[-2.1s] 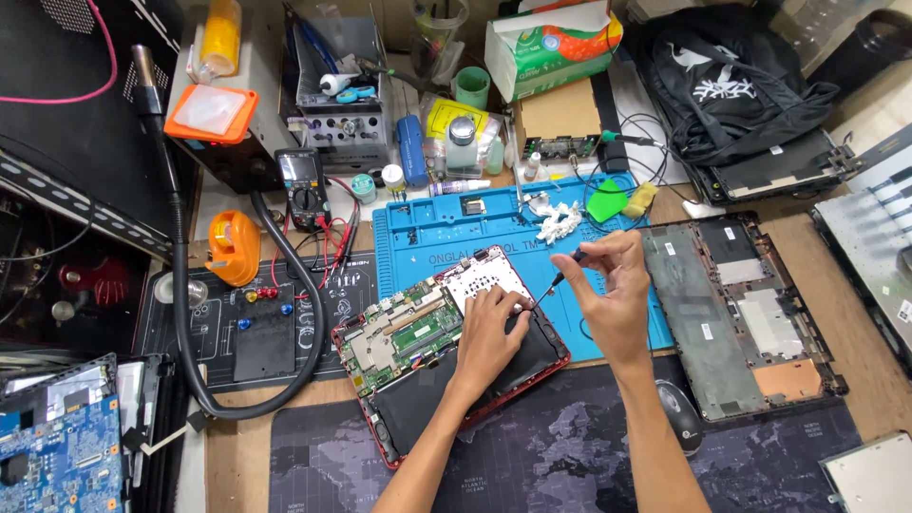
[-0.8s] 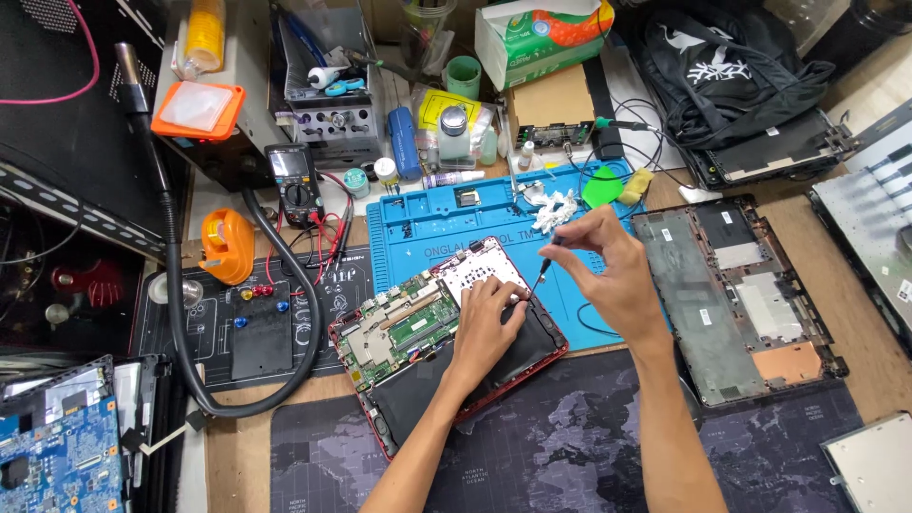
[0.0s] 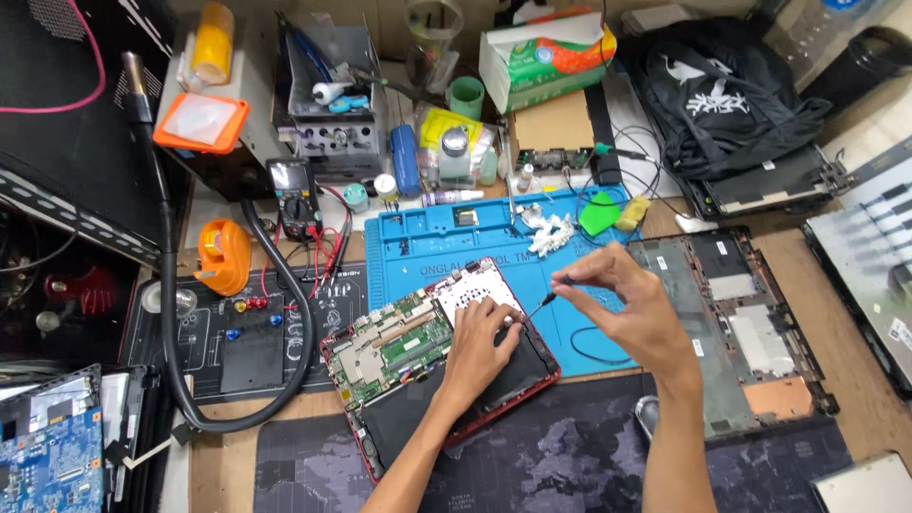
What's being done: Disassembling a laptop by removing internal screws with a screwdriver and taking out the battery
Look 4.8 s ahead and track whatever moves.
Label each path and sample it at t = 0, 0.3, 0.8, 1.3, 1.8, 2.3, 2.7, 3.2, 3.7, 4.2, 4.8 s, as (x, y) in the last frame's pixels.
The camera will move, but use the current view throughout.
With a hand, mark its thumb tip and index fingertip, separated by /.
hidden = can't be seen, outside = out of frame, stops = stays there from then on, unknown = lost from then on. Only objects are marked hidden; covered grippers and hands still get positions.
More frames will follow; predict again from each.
right hand: (560, 292)/(571, 279) (557, 292)/(566, 276) (556, 295)/(566, 281) (551, 297)/(564, 281) (559, 289)/(573, 271) (559, 285)/(574, 268) (564, 285)/(578, 268) (561, 288)/(576, 272) (563, 296)/(588, 293) (565, 296)/(577, 289) (555, 295)/(567, 291)

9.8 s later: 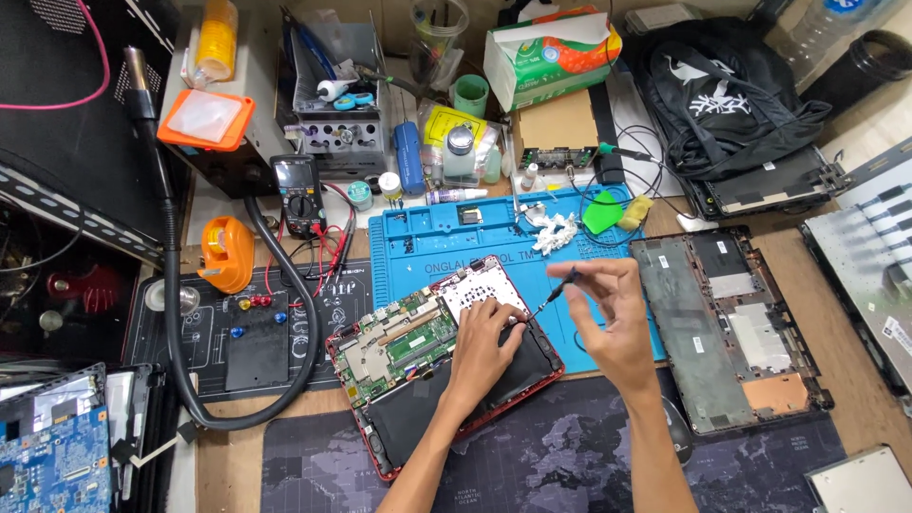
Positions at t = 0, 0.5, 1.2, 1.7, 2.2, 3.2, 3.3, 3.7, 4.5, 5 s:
precision screwdriver: (554, 294) (548, 294) (558, 286) (584, 302) (576, 301) stops
left hand: (522, 325)/(522, 325) (522, 326)/(522, 323) (528, 328)/(524, 322) (524, 319)/(512, 332) (510, 308)/(507, 316) (484, 233)/(483, 233) (482, 231)/(482, 231) (484, 235)/(484, 236) (470, 256)/(486, 237) (469, 254)/(487, 236)
right hand: (566, 289)/(576, 271) (553, 290)/(570, 263) (569, 282)/(587, 251) (602, 255)/(617, 239) (580, 268)/(588, 250) stops

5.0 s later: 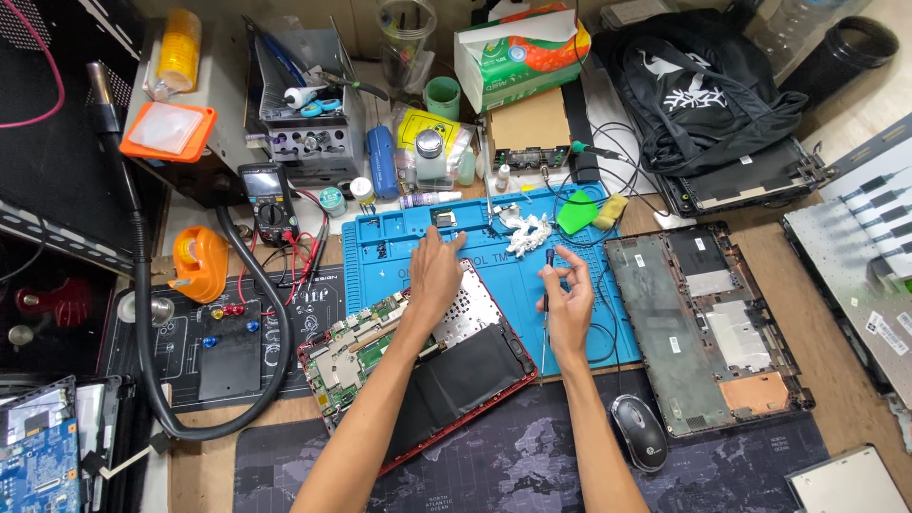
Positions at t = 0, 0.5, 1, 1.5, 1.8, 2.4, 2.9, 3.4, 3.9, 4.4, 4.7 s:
red laptop with exposed motherboard: (419, 369) (420, 365) (420, 367) (426, 364) (438, 338) stops
precision screwdriver: (546, 305) (547, 301) (513, 338) (518, 348) (533, 349) (504, 312) (296, 183) (261, 190) (245, 190) (235, 183) (252, 183)
left hand: (445, 259)/(463, 241) (405, 287)/(393, 305) (311, 394)/(307, 375) (326, 382)/(322, 358) (343, 337)/(346, 313) (316, 283)/(326, 272) (307, 284)/(317, 274) stops
right hand: (549, 270)/(559, 250) (541, 266)/(543, 262) (491, 305)/(504, 336) (499, 316)/(505, 339) (519, 317)/(521, 341) (507, 279)/(502, 258) (298, 185)/(308, 170) (252, 166)/(246, 165) (240, 164)/(225, 168) (224, 150)/(198, 145) (254, 161)/(233, 164)

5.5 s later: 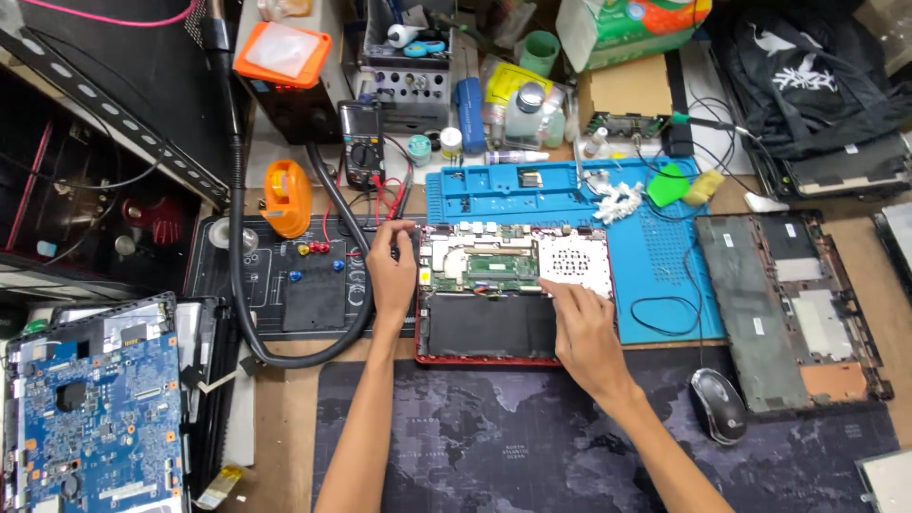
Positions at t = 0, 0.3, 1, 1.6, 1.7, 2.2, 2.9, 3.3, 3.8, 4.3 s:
flat black laptop battery: (512, 326) (512, 326) (510, 326) (513, 331) (513, 333) (531, 286) (526, 279) (547, 284) (693, 295) (744, 297)
left hand: (401, 234)/(414, 226) (431, 283)/(439, 266) (425, 306)/(434, 301) (419, 315)/(436, 315) (427, 327)/(425, 302) (489, 325)/(519, 309) (531, 308)/(535, 291) (563, 318)/(561, 295) (669, 324)/(676, 308) (724, 337)/(720, 304)
right hand: (562, 308)/(539, 285) (550, 307)/(540, 284) (529, 306)/(540, 300) (533, 308)/(539, 304) (535, 311)/(541, 310) (587, 289)/(573, 273) (547, 343)/(574, 280) (546, 348)/(580, 282) (678, 326)/(712, 283) (728, 314)/(765, 284)

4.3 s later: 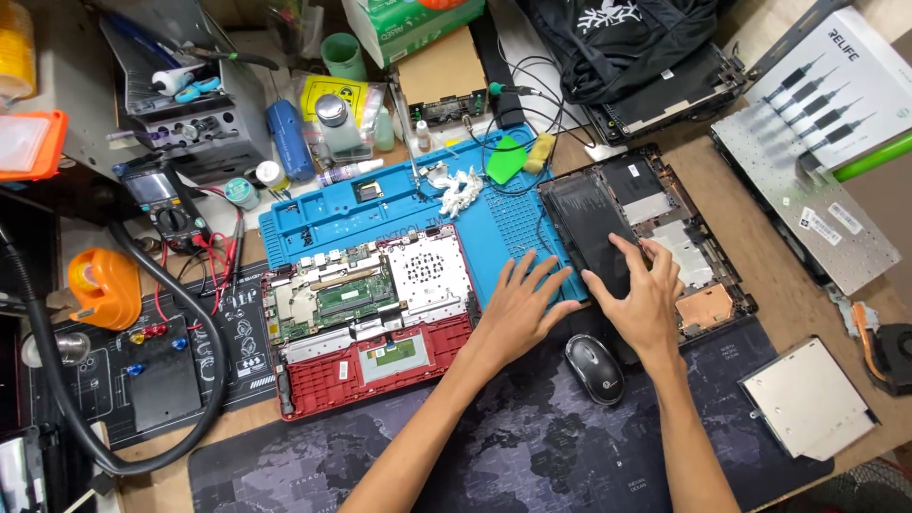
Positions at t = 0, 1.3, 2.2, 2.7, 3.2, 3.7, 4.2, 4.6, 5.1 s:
left hand: (576, 305)/(571, 270) (526, 315)/(520, 285) (526, 317)/(516, 285) stops
right hand: (585, 276)/(612, 237) (575, 383)/(578, 351) (567, 381)/(565, 352) (569, 381)/(565, 352) (572, 382)/(567, 354) (572, 381)/(568, 352) (567, 381)/(564, 352) (562, 382)/(560, 354) (560, 382)/(559, 354)

